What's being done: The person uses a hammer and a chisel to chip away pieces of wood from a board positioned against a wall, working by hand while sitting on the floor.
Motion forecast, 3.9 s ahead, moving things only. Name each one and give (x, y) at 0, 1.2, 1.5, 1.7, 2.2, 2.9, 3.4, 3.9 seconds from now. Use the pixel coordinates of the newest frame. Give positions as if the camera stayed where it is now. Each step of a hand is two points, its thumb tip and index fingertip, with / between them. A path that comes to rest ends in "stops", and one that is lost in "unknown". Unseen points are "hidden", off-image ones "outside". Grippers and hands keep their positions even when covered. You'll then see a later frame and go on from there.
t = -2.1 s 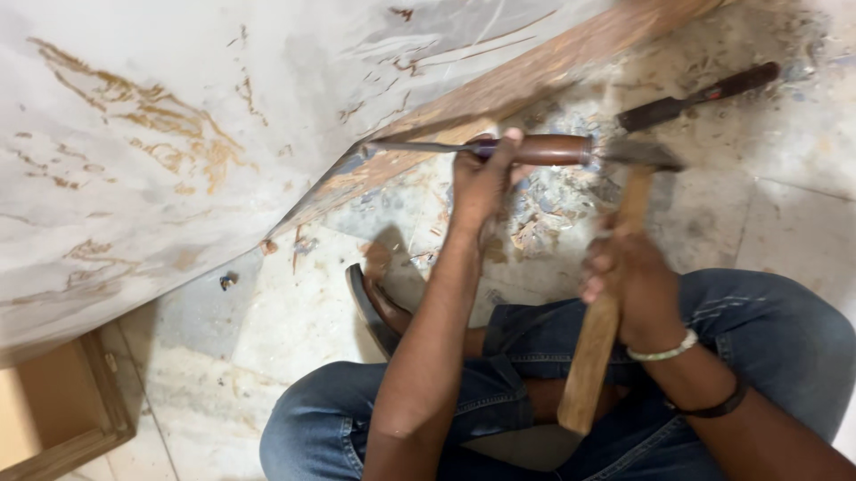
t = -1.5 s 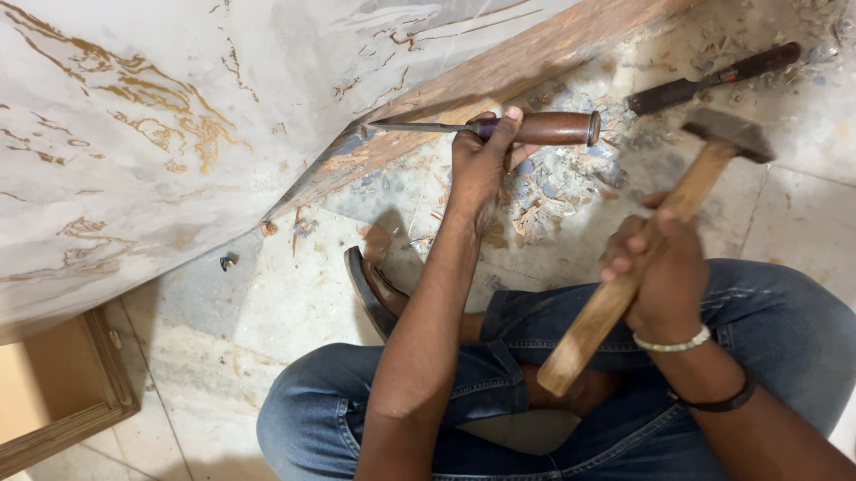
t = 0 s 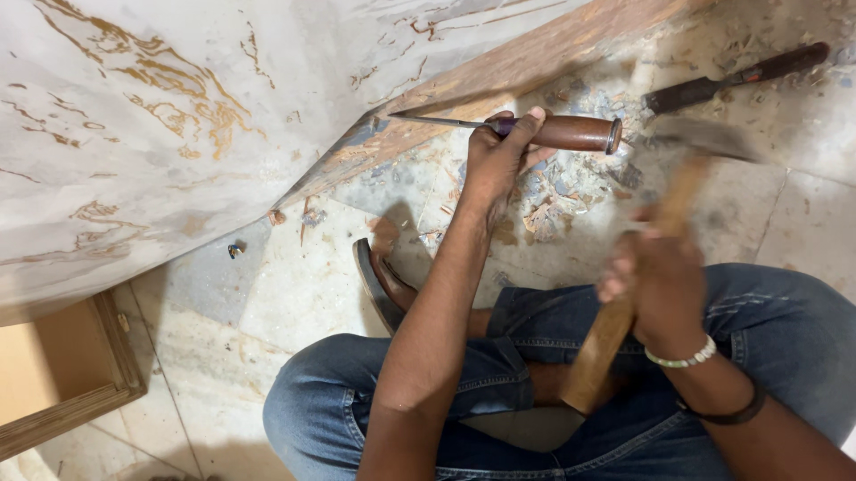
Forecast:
hammer with wooden handle: (645, 261) (642, 255) (627, 268) (695, 234) (654, 261) (660, 251) (623, 261) (627, 255)
chisel with brown wooden handle and purple collar: (508, 128) (500, 131) (489, 132) (511, 129) (504, 129) stops
left hand: (534, 109)/(539, 121) (523, 117)/(527, 127) (518, 114)/(522, 125) (537, 114)/(539, 125) (534, 112)/(534, 128) (537, 112)/(534, 132) (529, 111)/(529, 129) (528, 110)/(526, 129)
right hand: (647, 224)/(634, 218) (628, 225)/(617, 213) (627, 230)/(612, 222) (693, 207)/(675, 199) (658, 221)/(633, 213) (668, 219)/(646, 213) (640, 222)/(620, 217) (641, 221)/(625, 215)

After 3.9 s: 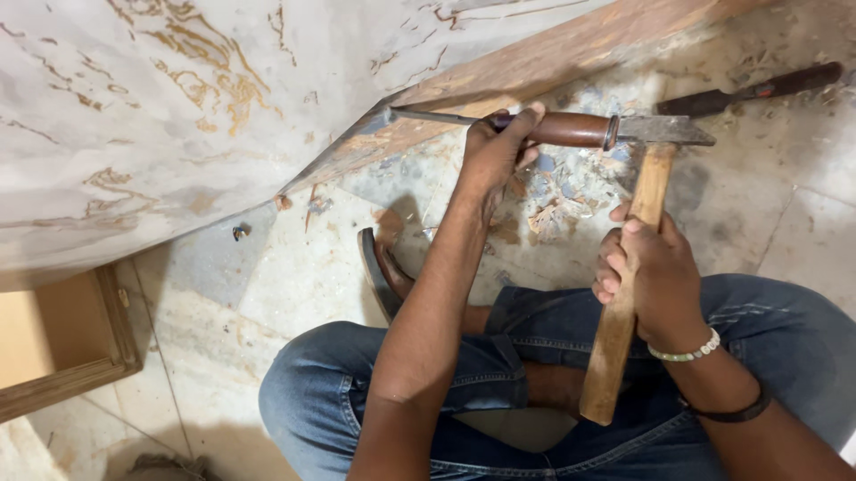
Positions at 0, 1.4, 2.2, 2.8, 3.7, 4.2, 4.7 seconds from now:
hammer with wooden handle: (631, 254) (630, 254) (687, 222) (615, 250) (651, 235) (659, 219) (652, 222)
chisel with brown wooden handle and purple collar: (508, 123) (500, 116) (491, 118) (497, 116) (507, 111) (506, 109) (497, 105)
left hand: (537, 103)/(534, 123) (526, 98)/(525, 119) (516, 101)/(516, 116) (517, 96)/(518, 112) (525, 93)/(525, 105) (519, 92)/(522, 105) (512, 84)/(514, 99)
right hand: (647, 219)/(631, 213) (633, 225)/(616, 222) (676, 206)/(663, 201) (617, 229)/(606, 222) (645, 216)/(629, 213) (642, 213)/(630, 204) (632, 212)/(621, 204)

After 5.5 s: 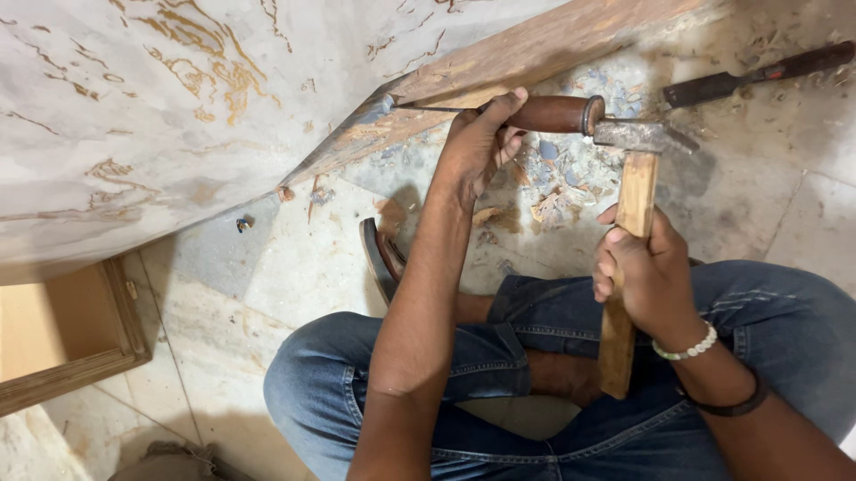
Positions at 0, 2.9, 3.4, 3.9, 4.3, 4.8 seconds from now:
hammer with wooden handle: (629, 247) hidden hidden hidden (613, 237) (618, 265)
chisel with brown wooden handle and purple collar: (500, 112) hidden hidden hidden (605, 195) (609, 193)
left hand: (520, 92)/(521, 109) (540, 164)/(534, 165) (426, 137)/(430, 141) (392, 127)/(401, 129) (402, 144)/(411, 145) (390, 118)/(402, 119)

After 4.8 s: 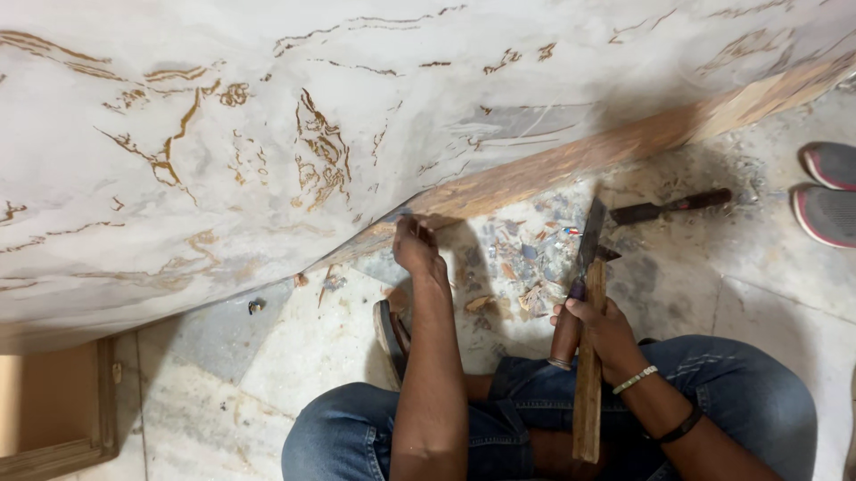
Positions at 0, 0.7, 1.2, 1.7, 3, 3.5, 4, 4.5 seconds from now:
hammer with wooden handle: (591, 341) (589, 343) (593, 339) (607, 326) (603, 308) stops
chisel with brown wooden handle and purple collar: (579, 281) (579, 284) (580, 279) (585, 269) (547, 238) (563, 210) (540, 216) (548, 210)
left hand: (401, 213)/(410, 214) (416, 219)/(402, 216) (483, 218)/(483, 222) (583, 261)/(595, 265) (540, 220)/(550, 225) (550, 212)/(564, 217) (530, 217)/(545, 221) (535, 215)/(549, 221)
right hand: (570, 301)/(571, 295) (572, 301)/(571, 293) (571, 300)/(572, 293) (585, 299)/(591, 281) (608, 269)/(598, 254) (570, 237)/(547, 208) (548, 240)/(533, 208) (537, 244)/(526, 212)

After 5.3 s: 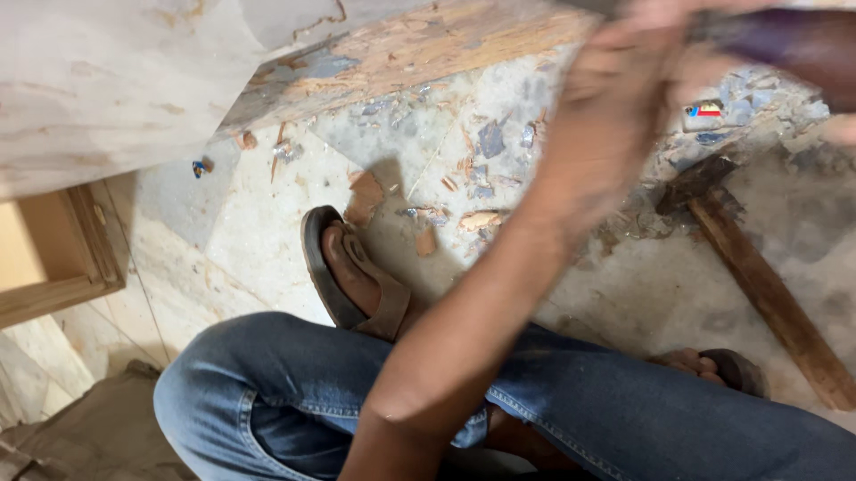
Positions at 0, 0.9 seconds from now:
chisel with brown wooden handle and purple collar: (722, 29) outside
left hand: (611, 46)/(652, 57) (792, 67)/(818, 74)
right hand: (633, 131)/(635, 49) (652, 127)/(655, 49)

